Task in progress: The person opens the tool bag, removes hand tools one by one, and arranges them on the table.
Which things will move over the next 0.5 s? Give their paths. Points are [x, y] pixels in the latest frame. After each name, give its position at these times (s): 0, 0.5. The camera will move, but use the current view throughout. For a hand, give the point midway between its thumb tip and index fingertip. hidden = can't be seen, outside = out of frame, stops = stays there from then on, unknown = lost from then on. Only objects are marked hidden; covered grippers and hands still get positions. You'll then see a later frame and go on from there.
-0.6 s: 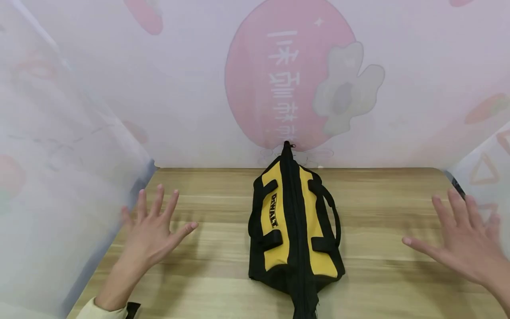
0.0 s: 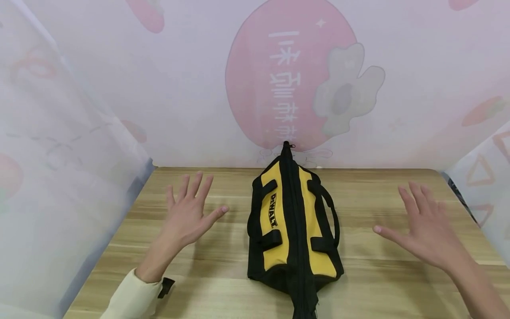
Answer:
left hand: [211, 190] [231, 176]
right hand: [377, 205] [350, 190]

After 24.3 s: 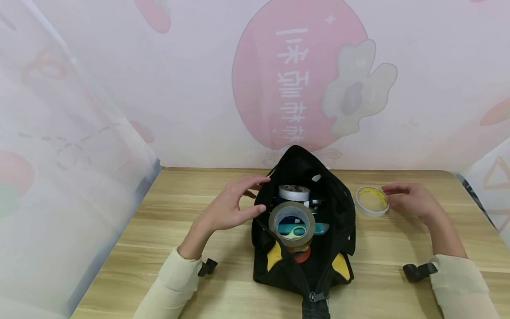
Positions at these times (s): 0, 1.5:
right hand: [372, 193] [361, 172]

